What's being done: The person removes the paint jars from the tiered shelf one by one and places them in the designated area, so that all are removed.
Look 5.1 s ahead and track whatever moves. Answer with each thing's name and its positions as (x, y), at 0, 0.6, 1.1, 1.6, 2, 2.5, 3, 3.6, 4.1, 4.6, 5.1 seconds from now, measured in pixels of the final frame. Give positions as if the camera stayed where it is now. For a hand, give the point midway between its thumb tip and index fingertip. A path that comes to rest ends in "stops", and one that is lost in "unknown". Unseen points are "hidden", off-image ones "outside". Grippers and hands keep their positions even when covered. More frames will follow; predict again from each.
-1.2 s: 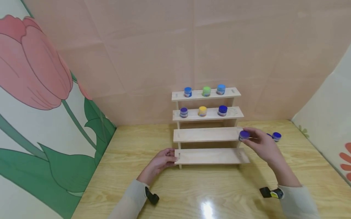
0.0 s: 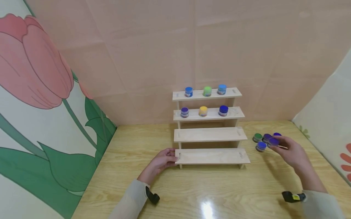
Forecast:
dark blue paint jar: (223, 111) (223, 111) (223, 111) (223, 111) (223, 111) (223, 111) (223, 111) (223, 111) (224, 110) (224, 111) (232, 112)
right hand: (278, 142) (281, 144) (280, 145) (282, 140) (271, 124) (252, 113) (241, 111) (233, 108) (229, 108) (229, 109) (236, 109)

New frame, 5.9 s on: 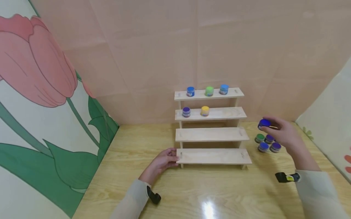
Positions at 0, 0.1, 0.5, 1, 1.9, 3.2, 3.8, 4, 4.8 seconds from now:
dark blue paint jar: (264, 125) (268, 126) (280, 132) (287, 139) (288, 145) stops
right hand: (268, 123) (272, 125) (283, 131) (290, 137) (294, 143) (271, 114) (245, 109) (239, 109) (222, 109)

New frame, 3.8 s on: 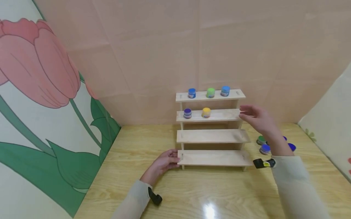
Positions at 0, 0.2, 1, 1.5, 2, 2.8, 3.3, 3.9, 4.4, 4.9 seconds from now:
yellow paint jar: (206, 113) (206, 113) (206, 113) (206, 113) (205, 113) (206, 112) (212, 113) (225, 119) (241, 124) (258, 132)
right hand: (246, 111) (240, 110) (223, 110) (216, 110) (212, 110) (212, 111) (217, 111) (230, 117) (246, 122) (262, 130)

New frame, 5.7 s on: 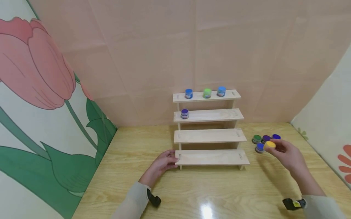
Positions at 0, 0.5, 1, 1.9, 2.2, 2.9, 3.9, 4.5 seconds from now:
yellow paint jar: (269, 146) (271, 154) (269, 159) stops
right hand: (274, 144) (276, 152) (275, 156) (274, 151) (264, 138) (230, 119) (201, 110) (192, 110)

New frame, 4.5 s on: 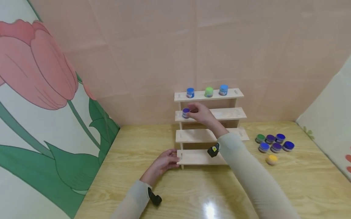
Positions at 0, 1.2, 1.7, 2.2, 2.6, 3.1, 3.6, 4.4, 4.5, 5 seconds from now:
purple paint jar: (186, 113) (194, 113) (209, 116) (234, 124) (252, 129) (269, 137) (281, 144) (286, 154) stops
right hand: (193, 110) (198, 111) (214, 115) (239, 122) (258, 128) (275, 135) (287, 142) (292, 153) stops

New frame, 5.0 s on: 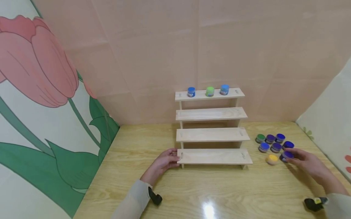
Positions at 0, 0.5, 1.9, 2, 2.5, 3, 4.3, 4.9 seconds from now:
light blue paint jar: (224, 89) (224, 89) (224, 89) (224, 89) (224, 89) (224, 89) (226, 89) (240, 92)
right hand: (292, 155) (292, 150) (266, 102) (263, 100) (251, 92) (243, 87) (229, 88) (244, 91)

